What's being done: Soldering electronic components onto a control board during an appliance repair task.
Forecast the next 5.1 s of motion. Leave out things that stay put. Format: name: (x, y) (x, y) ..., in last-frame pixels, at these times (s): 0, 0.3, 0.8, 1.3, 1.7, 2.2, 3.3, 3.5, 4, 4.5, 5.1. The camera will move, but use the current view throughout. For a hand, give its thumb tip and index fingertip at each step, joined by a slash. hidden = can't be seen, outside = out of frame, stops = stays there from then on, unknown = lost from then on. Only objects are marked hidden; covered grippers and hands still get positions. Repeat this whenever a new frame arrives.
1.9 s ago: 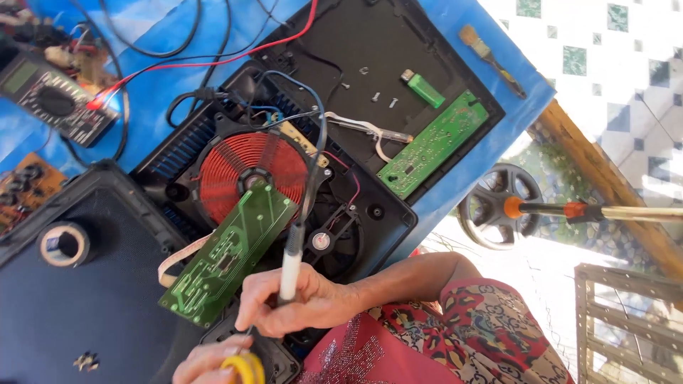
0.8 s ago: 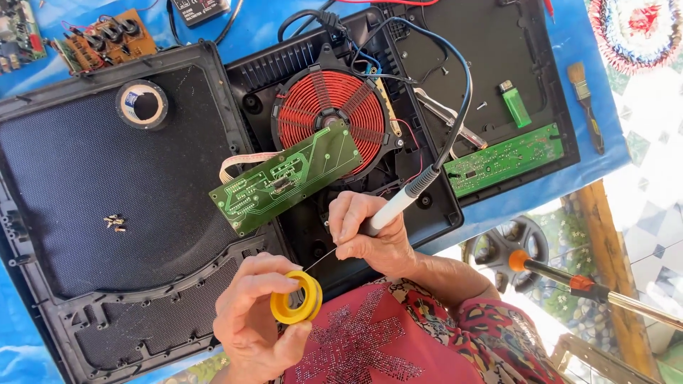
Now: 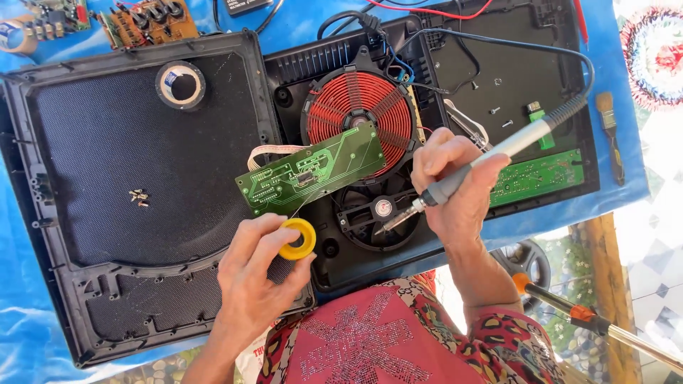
white and grey soldering iron: (493, 160) (462, 144) (445, 142) (443, 147) (435, 151) (435, 152) (417, 167) (416, 169) (407, 171) (404, 175) (405, 176)
yellow solder wire spool: (296, 239) (291, 229) (301, 206) (304, 200) (304, 201) (304, 200) (290, 207) (288, 208) (282, 213) (279, 217) (275, 217)
left hand: (307, 246)/(294, 232) (300, 239)/(290, 229) (305, 213)/(304, 206) (307, 209)/(307, 199) (308, 210)/(308, 201) (308, 210)/(306, 200) (295, 215)/(292, 206) (292, 216)/(289, 206) (287, 218)/(284, 211) (283, 221)/(280, 214) (280, 221)/(277, 214)
right hand: (498, 158)/(431, 175) (450, 151)/(412, 164) (380, 147)/(389, 135) (378, 151)/(387, 140) (371, 156)/(380, 143) (372, 155)/(381, 144) (356, 175)/(364, 158) (355, 178)/(363, 160) (350, 179)/(356, 162) stops

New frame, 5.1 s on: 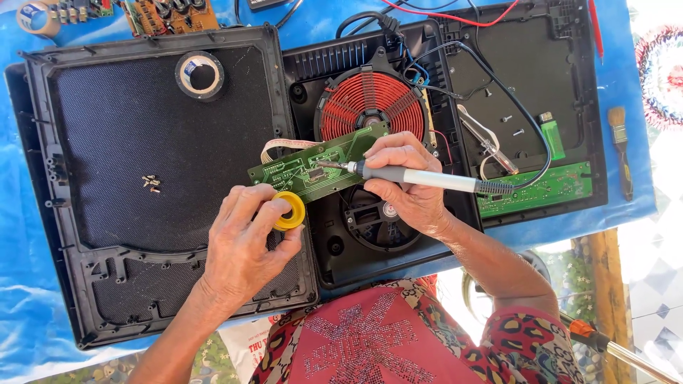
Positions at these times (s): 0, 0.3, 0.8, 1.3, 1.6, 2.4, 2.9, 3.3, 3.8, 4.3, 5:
white and grey soldering iron: (419, 177) (403, 186) (402, 186) (402, 187) (398, 189) (398, 190) (399, 190) (397, 190) (396, 193) (416, 184) (413, 185)
yellow solder wire spool: (287, 210) (280, 211) (281, 208) (286, 210) (286, 211) (286, 212) (286, 212) (284, 213) (276, 219) (287, 226) (289, 220)
left hand: (291, 215)/(289, 207) (283, 216)/(281, 209) (285, 213)/(282, 205) (291, 214)/(286, 207) (290, 216)/(286, 209) (289, 216)/(287, 210) (289, 216)/(287, 210) (288, 218)/(285, 210) (279, 225)/(278, 218) (289, 232)/(289, 224) (292, 225)/(291, 218)
right hand: (365, 182)/(368, 163) (354, 189)/(355, 172) (353, 190)/(354, 173) (353, 190)/(355, 174) (349, 193)/(350, 176) (349, 194)/(349, 179) (350, 194)/(351, 177) (346, 195)/(347, 178) (347, 199)/(349, 183) (365, 189)/(368, 173) (359, 187)/(361, 173)

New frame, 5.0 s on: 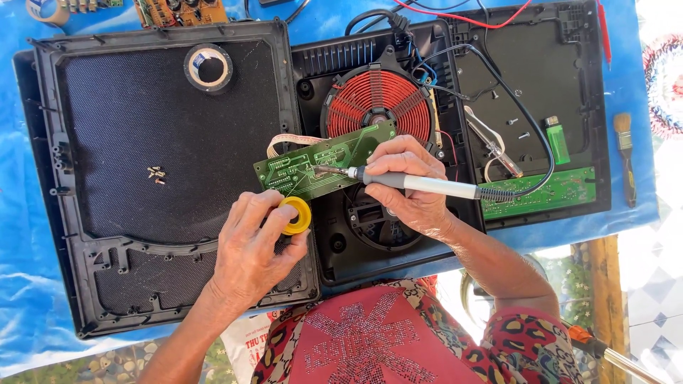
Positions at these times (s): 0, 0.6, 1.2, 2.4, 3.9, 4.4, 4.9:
white and grey soldering iron: (419, 183) (416, 183) (418, 183) (419, 180) (391, 174) (389, 178) (391, 180)
yellow solder wire spool: (293, 215) (293, 216) (293, 216) (276, 219) (263, 227) stops
left hand: (295, 221)/(295, 213) (296, 220)/(295, 214) (297, 223)/(293, 215) (287, 236)/(278, 214) (273, 234)/(260, 216) stops
right hand: (365, 184)/(368, 170) (363, 184)/(367, 171) (370, 189)/(369, 171) (377, 186)/(381, 169) (333, 182)/(337, 167) (333, 183)/(336, 170) (331, 189)/(334, 173)

